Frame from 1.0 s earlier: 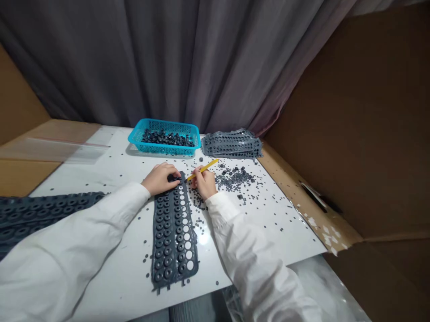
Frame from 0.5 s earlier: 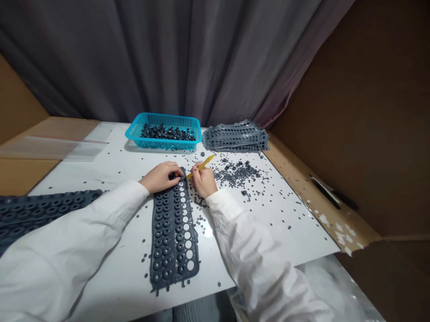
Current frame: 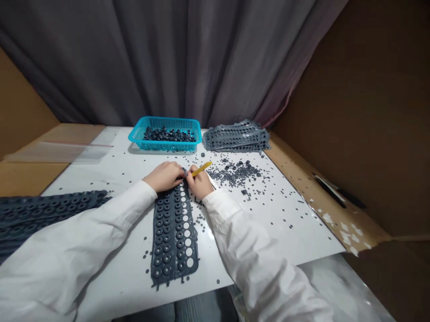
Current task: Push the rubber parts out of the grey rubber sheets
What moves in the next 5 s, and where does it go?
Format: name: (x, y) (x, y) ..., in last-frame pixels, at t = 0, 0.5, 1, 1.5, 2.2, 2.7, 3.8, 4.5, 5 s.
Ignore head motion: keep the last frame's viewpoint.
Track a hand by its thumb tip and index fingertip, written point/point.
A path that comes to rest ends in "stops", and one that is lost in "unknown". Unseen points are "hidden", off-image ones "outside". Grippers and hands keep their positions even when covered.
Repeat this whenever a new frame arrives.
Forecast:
yellow stick tool: (199, 171) (201, 168) (206, 169) (205, 169) (200, 166) (199, 167) (201, 186) (191, 186) (191, 186)
grey rubber sheet with round parts: (173, 228) (173, 226) (173, 228) (172, 228) (172, 228) (173, 227) (177, 217) (173, 223) (172, 224)
left hand: (181, 179)/(182, 180) (182, 177)/(180, 179) (182, 179)/(182, 179) (181, 180)/(184, 178) (182, 178)/(179, 182) (181, 174)/(180, 177) (169, 173)/(168, 171) (171, 185)/(176, 183) (176, 191)/(175, 180)
right hand: (188, 172)/(187, 176) (189, 172)/(188, 174) (191, 170)/(190, 175) (190, 171)/(190, 176) (189, 171)/(186, 175) (190, 172)/(187, 176) (202, 170)/(196, 169) (183, 184)/(183, 181) (177, 194)/(182, 187)

